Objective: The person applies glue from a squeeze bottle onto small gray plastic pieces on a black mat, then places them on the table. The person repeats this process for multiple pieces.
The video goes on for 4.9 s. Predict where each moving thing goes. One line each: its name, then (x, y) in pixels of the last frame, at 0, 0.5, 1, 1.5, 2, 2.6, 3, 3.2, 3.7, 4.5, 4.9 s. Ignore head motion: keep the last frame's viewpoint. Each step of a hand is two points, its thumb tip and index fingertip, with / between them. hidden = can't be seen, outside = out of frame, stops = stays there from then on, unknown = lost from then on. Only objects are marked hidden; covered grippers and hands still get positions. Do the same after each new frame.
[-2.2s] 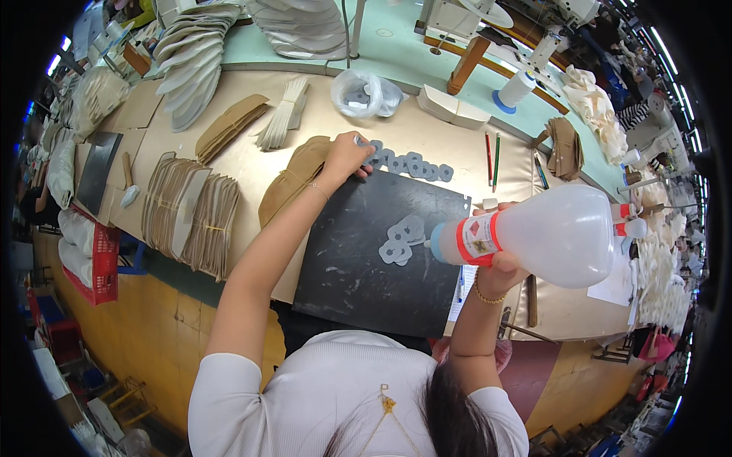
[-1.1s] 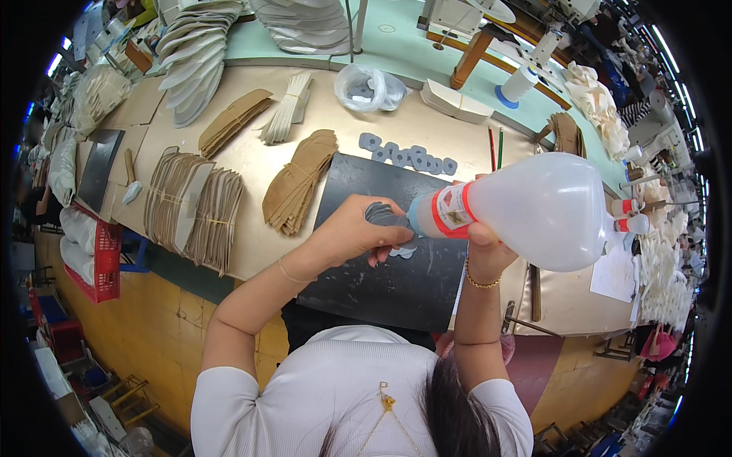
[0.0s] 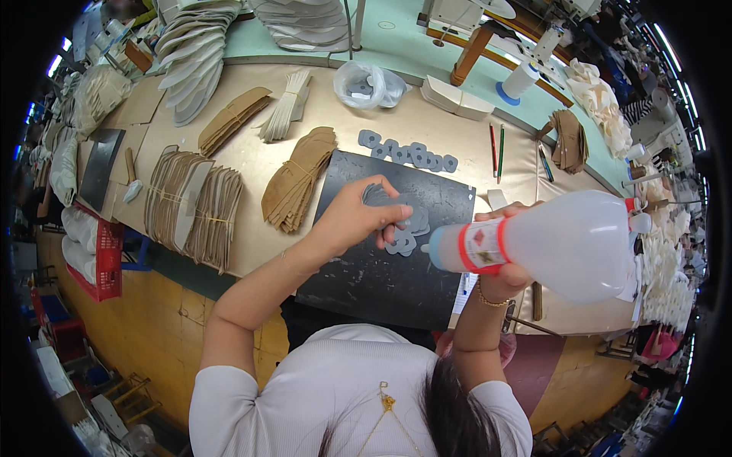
translucent glue squeeze bottle with red label: (543, 246) (559, 248) (544, 219) (541, 226) (552, 254) (530, 261) (577, 269) (566, 260) (557, 228) (557, 233) (538, 239)
stack of small gray plastic pieces: (383, 200) (369, 128) (373, 191) (382, 208) (384, 200) (392, 201) (396, 192) (392, 137) (380, 162) (392, 194) (395, 190)
left hand: (408, 208)/(394, 205) (386, 131)/(378, 132) (393, 194)/(391, 186) (415, 221)/(407, 216) (413, 210)/(400, 207) (423, 207)/(407, 213) (420, 192)/(407, 195) (412, 143)/(401, 145) (394, 168)/(392, 163) (419, 207)/(416, 208) (422, 202)/(416, 200)
right hand: (496, 300)/(522, 201) (525, 280)/(546, 210) (512, 242)/(542, 181) (487, 243)/(539, 183) (509, 287)/(536, 204) (452, 270)/(506, 204) (553, 306)/(561, 220) (542, 284)/(558, 221) (525, 249)/(551, 186) (509, 243)/(551, 184) (491, 255)/(532, 191)

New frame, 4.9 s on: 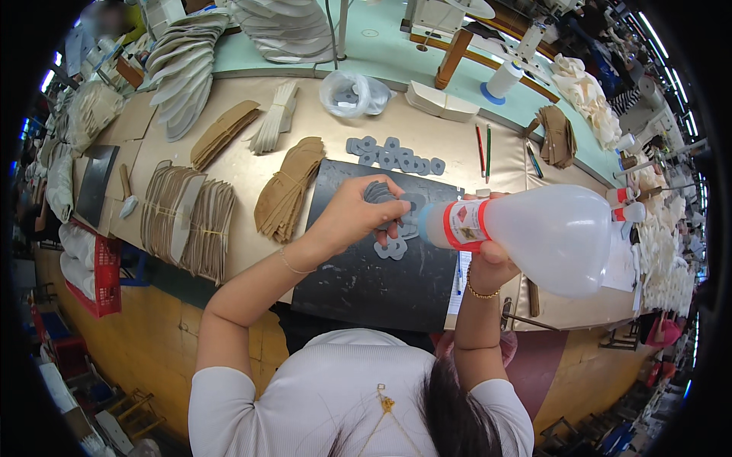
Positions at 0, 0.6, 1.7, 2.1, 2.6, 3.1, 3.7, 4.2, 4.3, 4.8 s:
translucent glue squeeze bottle with red label: (524, 234) (540, 238) (530, 210) (529, 222) (544, 241) (520, 238) (563, 254) (557, 232) (549, 213) (534, 214)
stack of small gray plastic pieces: (382, 195) (387, 142) (375, 201) (380, 206) (377, 196) (386, 198) (409, 146) (391, 163) (388, 178) (394, 200)
left hand: (409, 206)/(403, 204) (405, 153)/(398, 152) (406, 213)/(396, 210) (411, 220)/(400, 216) (409, 206)/(391, 204) (415, 203)/(398, 203) (424, 155)/(411, 151) (407, 169)/(402, 165) (410, 189)/(405, 183) (421, 215)/(415, 211)
right hand: (477, 253)/(517, 188) (521, 264)/(534, 207) (488, 229)/(532, 173) (483, 234)/(532, 181) (502, 264)/(532, 192) (466, 257)/(507, 188) (547, 277)/(563, 220) (534, 243)/(558, 199) (519, 226)/(552, 183) (481, 225)/(537, 176)

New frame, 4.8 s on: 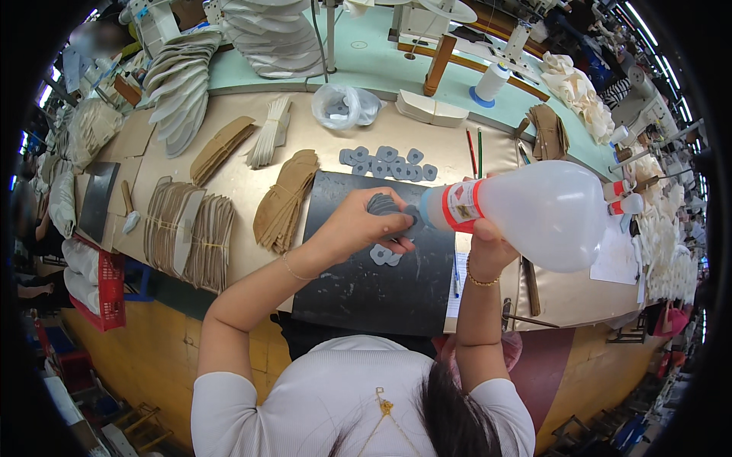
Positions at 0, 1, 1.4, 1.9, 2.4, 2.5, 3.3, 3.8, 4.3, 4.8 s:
translucent glue squeeze bottle with red label: (520, 211) (517, 231) (538, 213) (551, 224) (562, 237) (561, 238) (540, 211) (538, 213) (532, 236) (526, 229)
stack of small gray plastic pieces: (384, 207) (377, 200) (382, 205) (384, 200) (384, 144) (381, 147) (380, 195) (381, 203) (382, 199) (380, 197)
left hand: (410, 219)/(406, 217) (406, 210)/(398, 209) (412, 218)/(403, 217) (412, 209)/(405, 210) (400, 147)/(398, 149) (394, 141)/(394, 143) (406, 207)/(403, 201) (408, 217)/(402, 212) (410, 203)/(401, 208) (410, 201)/(403, 205)
right hand: (466, 225)/(522, 173) (471, 251)/(515, 188) (501, 233)/(544, 180) (517, 229)/(556, 186) (531, 247)/(567, 204) (535, 247)/(566, 204) (502, 229)/(553, 180) (500, 221)/(547, 175) (493, 252)/(534, 186) (491, 249)/(524, 188)

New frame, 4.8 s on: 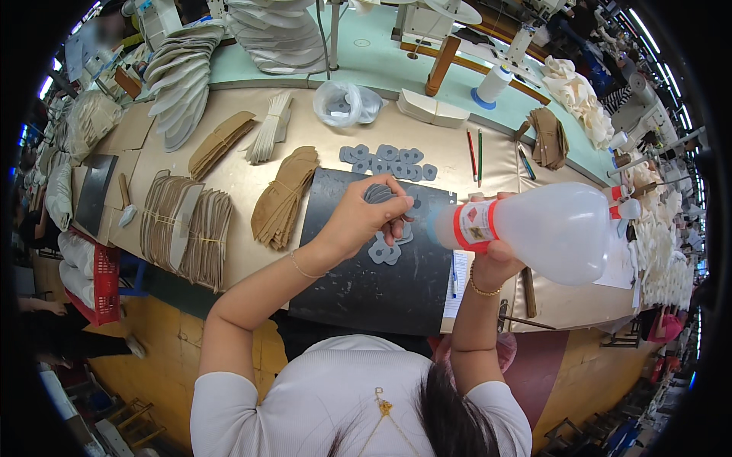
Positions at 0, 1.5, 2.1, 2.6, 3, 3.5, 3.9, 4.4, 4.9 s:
translucent glue squeeze bottle with red label: (527, 231) (547, 233) (552, 252) (565, 251) (550, 233) (531, 221) (559, 235) (553, 230) (532, 210)
stack of small gray plastic pieces: (381, 195) (391, 199) (392, 202) (390, 203) (388, 207) (390, 210) (375, 165) (358, 147) (378, 196)
left hand: (411, 199)/(404, 203) (419, 211)/(413, 209) (419, 210)/(417, 207) (412, 211)/(412, 210) (413, 222)/(413, 217) (418, 226)/(414, 221) (387, 172)/(385, 172) (361, 141)/(368, 143) (402, 210)/(397, 209)
right hand: (493, 250)/(526, 190) (518, 242)/(549, 195) (508, 263)/(549, 201) (529, 271)/(569, 204) (518, 255)/(542, 183) (486, 241)/(529, 177) (535, 251)/(560, 200) (529, 245)/(551, 196) (493, 223)/(542, 171)

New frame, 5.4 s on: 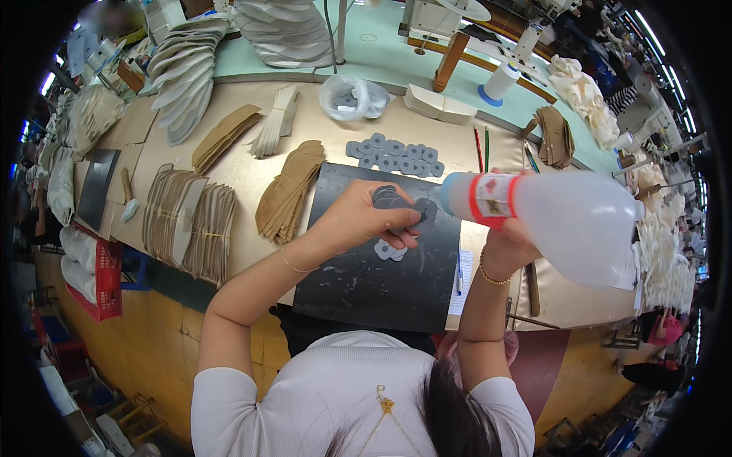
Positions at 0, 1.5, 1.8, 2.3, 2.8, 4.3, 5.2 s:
translucent glue squeeze bottle with red label: (549, 218) (549, 244) (543, 223) (536, 226) (547, 246) (547, 231) (555, 231)
stack of small gray plastic pieces: (389, 199) (341, 140) (357, 165) (390, 198) (382, 190) (374, 163) (384, 198)
left hand: (417, 213)/(414, 214) (352, 136)/(349, 139) (378, 172)/(372, 167) (420, 216)/(412, 208) (411, 199)/(401, 200) (386, 169)/(384, 164) (409, 207)/(408, 201)
right hand: (507, 225)/(549, 172) (518, 268)/(545, 200) (512, 246)/(537, 180) (488, 241)/(528, 174) (511, 264)/(530, 189) (519, 248)/(545, 190) (520, 244)/(557, 191)

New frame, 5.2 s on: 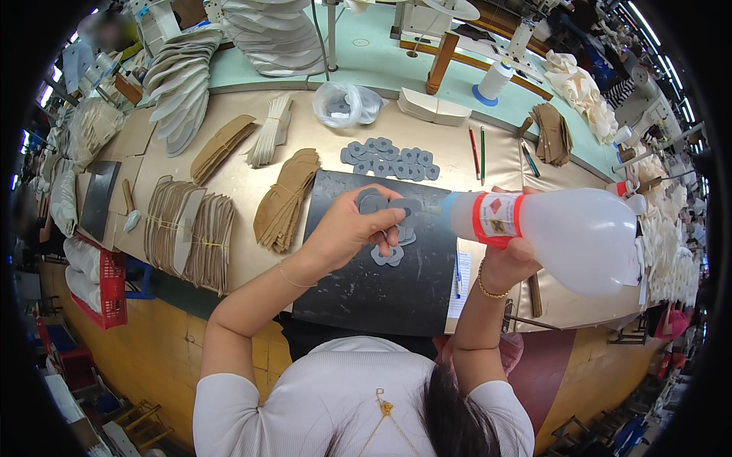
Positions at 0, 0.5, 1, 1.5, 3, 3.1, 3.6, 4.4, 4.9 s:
translucent glue squeeze bottle with red label: (549, 233) (548, 233) (538, 223) (554, 235) (542, 236) (532, 237) (521, 233) (525, 224) (530, 217)
stack of small gray plastic pieces: (376, 205) (376, 208) (382, 212) (378, 136) (380, 208) (379, 203) (377, 198) (342, 163) (372, 202)
left hand: (401, 213)/(400, 207) (405, 221)/(405, 214) (411, 227)/(408, 224) (397, 144)/(391, 144) (406, 213)/(405, 215) (406, 211)/(403, 211) (404, 208)/(399, 208) (348, 159)/(354, 157) (405, 211)/(388, 210)
right hand: (511, 248)/(551, 191) (513, 253)/(542, 183) (496, 238)/(536, 178) (532, 250)/(556, 201) (498, 254)/(541, 185) (493, 257)/(536, 188) (482, 258)/(522, 193) (490, 251)/(524, 188) (492, 235)/(541, 185)

